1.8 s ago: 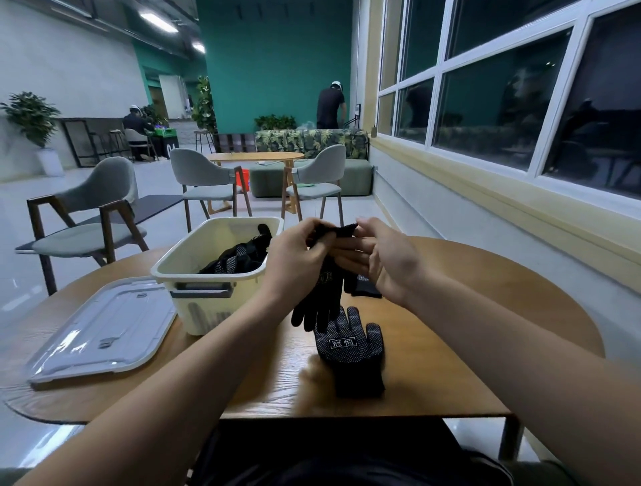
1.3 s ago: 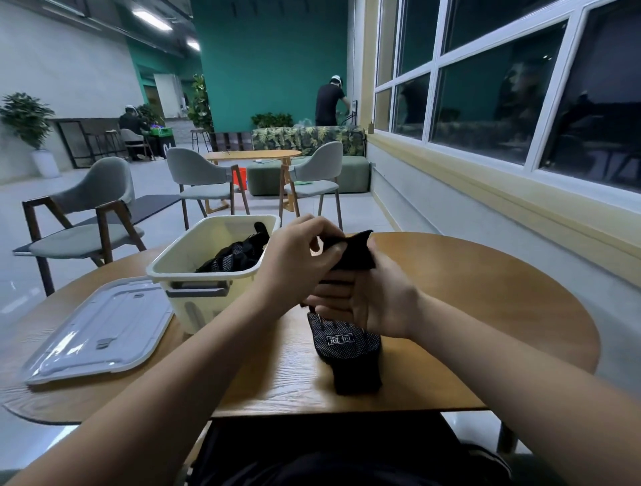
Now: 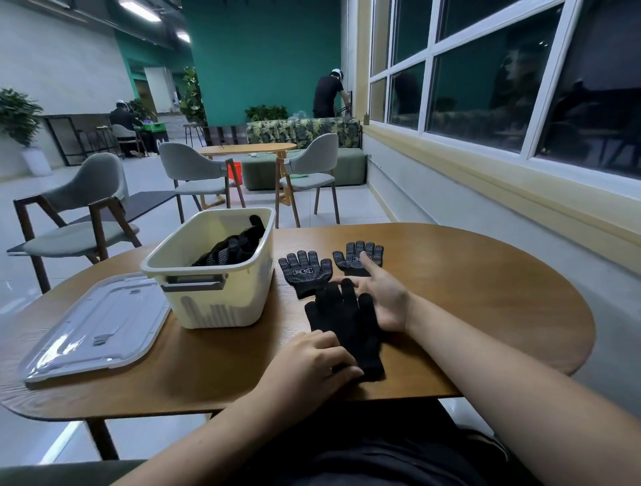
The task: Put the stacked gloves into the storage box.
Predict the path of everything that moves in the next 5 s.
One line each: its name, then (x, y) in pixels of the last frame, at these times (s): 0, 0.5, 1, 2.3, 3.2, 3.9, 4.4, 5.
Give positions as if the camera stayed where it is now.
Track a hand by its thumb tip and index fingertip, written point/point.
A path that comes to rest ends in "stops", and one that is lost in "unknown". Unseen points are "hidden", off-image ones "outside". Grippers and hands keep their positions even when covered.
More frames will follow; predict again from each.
black dotted work glove: (348, 326) (350, 330) (337, 336) (332, 330) stops
left hand: (363, 365)/(358, 365) (353, 359)/(362, 343) (336, 355)/(347, 321) (341, 376)/(338, 359) (325, 350)/(323, 351) (323, 360)/(327, 352) (324, 352)/(318, 350) (322, 364)/(323, 352)
right hand: (360, 252)/(330, 285) (359, 251)/(346, 259) (351, 337)/(341, 317) (345, 358)/(345, 355) (350, 347)/(354, 349) (352, 357)/(349, 351) (352, 347)/(357, 344) (346, 359)/(349, 350)

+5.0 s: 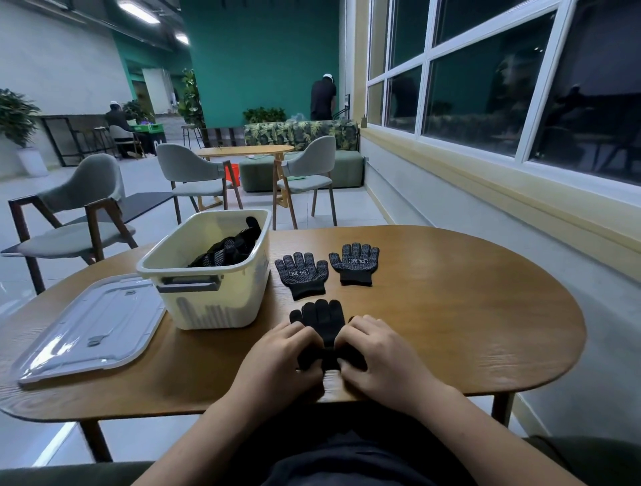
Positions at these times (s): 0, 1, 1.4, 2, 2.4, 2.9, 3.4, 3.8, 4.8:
black dotted work glove: (325, 331) (327, 336) (328, 345) (329, 346) (329, 352) (326, 347) (326, 341) (322, 334) (275, 238)
left hand: (316, 365)/(317, 353) (319, 364)/(316, 349) (314, 349)/(309, 345) (317, 358)/(315, 345) (318, 351)/(315, 344) (314, 333)/(313, 332) (315, 347)/(313, 332) (315, 341)/(313, 317) (269, 244)/(270, 228)
right hand: (340, 361)/(344, 351) (342, 360)/(341, 349) (342, 345)/(344, 344) (343, 355)/(344, 346) (340, 347)/(343, 345) (342, 334)/(343, 331) (340, 320)/(341, 324) (335, 333)/(332, 324) (282, 240)/(284, 228)

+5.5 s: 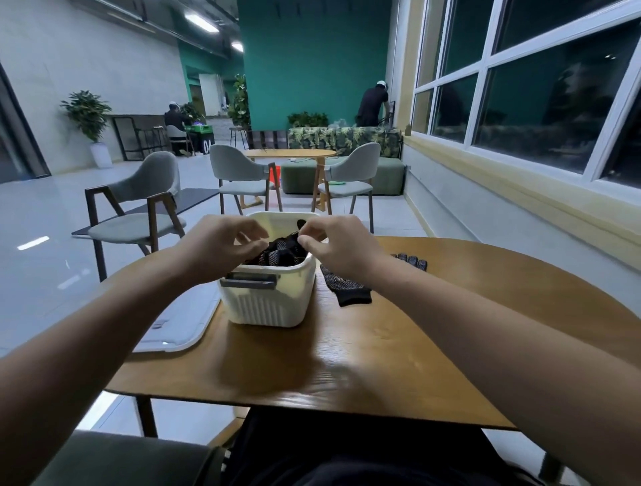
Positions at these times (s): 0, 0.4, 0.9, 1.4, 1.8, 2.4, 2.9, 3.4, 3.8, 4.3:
black dotted work glove: (348, 288) (348, 288) (352, 279) (366, 310) (383, 339) (390, 356) (390, 356) (390, 356) hidden hidden
black dotted work glove: (409, 264) (409, 264) (411, 274) (414, 284) (412, 287) (399, 285) (395, 276) (411, 299) (400, 330) (400, 340)
left hand: (263, 244)/(267, 239) (355, 253)/(357, 247) (366, 309)/(364, 298) (358, 314)/(361, 311) (376, 344)/(378, 338) (397, 266)/(387, 264) (383, 245)/(386, 240) (399, 316)/(400, 299) (396, 370)/(399, 361) (403, 382)/(402, 376)
right hand: (303, 236)/(303, 239) (379, 251)/(377, 253) (393, 302)/(397, 285) (399, 302)/(401, 301) (412, 287)/(410, 290) (391, 249)/(389, 252) (405, 244)/(361, 288) (412, 245)/(386, 278) (417, 262)/(380, 292) (410, 268)/(381, 293)

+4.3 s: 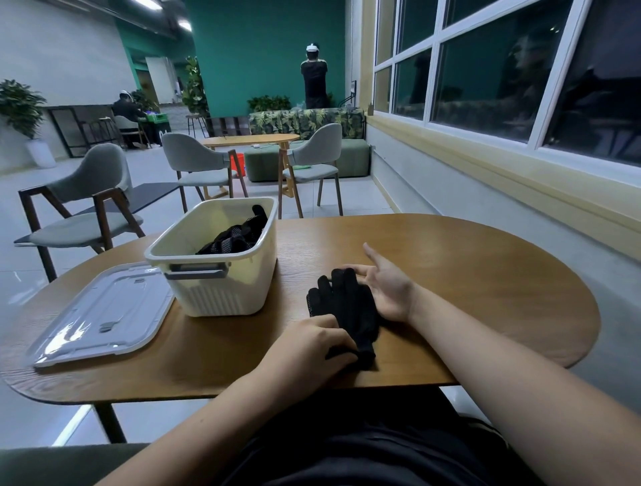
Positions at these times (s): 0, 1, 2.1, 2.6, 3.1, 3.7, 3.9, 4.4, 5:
left hand: (358, 354)/(358, 348) (354, 345)/(352, 321) (350, 343)/(353, 312) (347, 367)/(342, 350) (332, 346)/(334, 335) (344, 344)/(344, 340) (341, 349)/(348, 341) (333, 330)/(338, 324) (329, 331)/(334, 329)
right hand: (364, 244)/(340, 271) (364, 251)/(359, 251) (365, 285)/(360, 278) (354, 344)/(351, 342) (352, 344)/(351, 334) (356, 333)/(359, 334) (363, 331)/(362, 335) (352, 335)/(354, 329) (363, 323)/(354, 327)

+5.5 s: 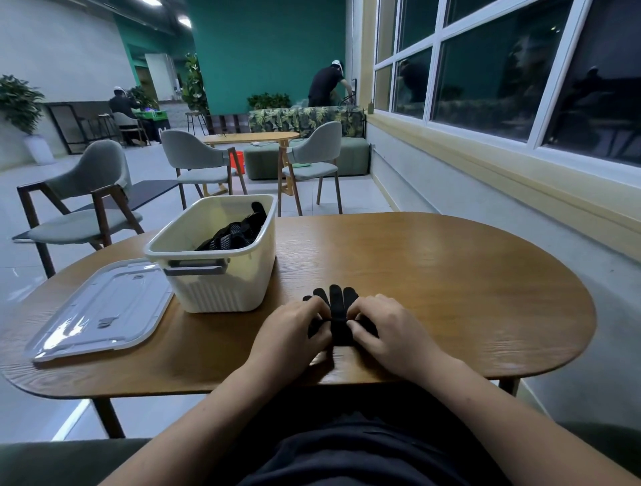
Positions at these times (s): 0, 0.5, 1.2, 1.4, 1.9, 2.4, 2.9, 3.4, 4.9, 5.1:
black dotted work glove: (339, 318) (339, 318) (338, 323) (339, 322) (340, 323) (341, 330) (339, 326) (338, 313) (212, 242) (212, 246)
left hand: (330, 326)/(326, 320) (322, 323)/(329, 321) (322, 316)/(319, 317) (317, 316)/(321, 313) (332, 336)/(327, 318) (326, 319)/(321, 319) (331, 334)/(329, 316) (332, 315)/(335, 292) (195, 231)/(198, 241) (177, 211)/(170, 203)
right hand: (351, 324)/(354, 322) (362, 317)/(354, 320) (353, 316)/(355, 318) (359, 310)/(358, 312) (354, 333)/(349, 321) (354, 314)/(352, 316) (357, 314)/(354, 312) (347, 317)/(343, 299) (227, 227)/(235, 237) (240, 213)/(246, 204)

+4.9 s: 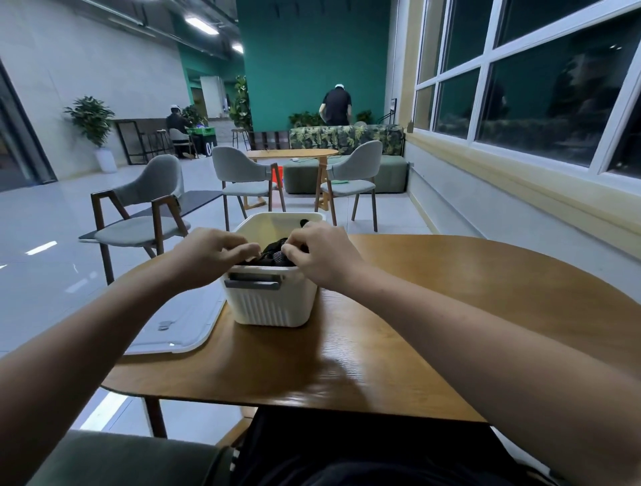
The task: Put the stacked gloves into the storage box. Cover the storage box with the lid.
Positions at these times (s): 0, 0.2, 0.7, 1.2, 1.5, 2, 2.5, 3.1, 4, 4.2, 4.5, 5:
cream plastic storage box: (273, 274) (273, 274) (280, 270) (360, 267) (383, 268) (378, 263) stops
translucent plastic lid: (178, 321) (178, 321) (178, 321) (178, 321) (178, 321) (166, 304) (166, 306) (208, 289) (223, 229) (235, 220) (304, 207) (378, 226)
left hand: (257, 246)/(256, 255) (239, 226)/(232, 218) (244, 237)/(243, 243) (320, 236)/(317, 240) (323, 232)/(325, 240) (247, 300)/(233, 289) (223, 300)/(222, 305) (250, 250)/(243, 257) (172, 209)/(178, 226) (186, 215)/(192, 229) (249, 208)/(251, 228) (321, 222)/(314, 242)
right hand: (285, 244)/(290, 254) (297, 231)/(302, 222) (320, 243)/(320, 246) (396, 239)/(391, 236) (416, 235)/(405, 237) (337, 210)/(337, 202) (245, 248)/(244, 247) (259, 289)/(251, 298) (274, 244)/(276, 235) (284, 222)/(289, 218) (341, 196)/(347, 203) (407, 215)/(412, 216)

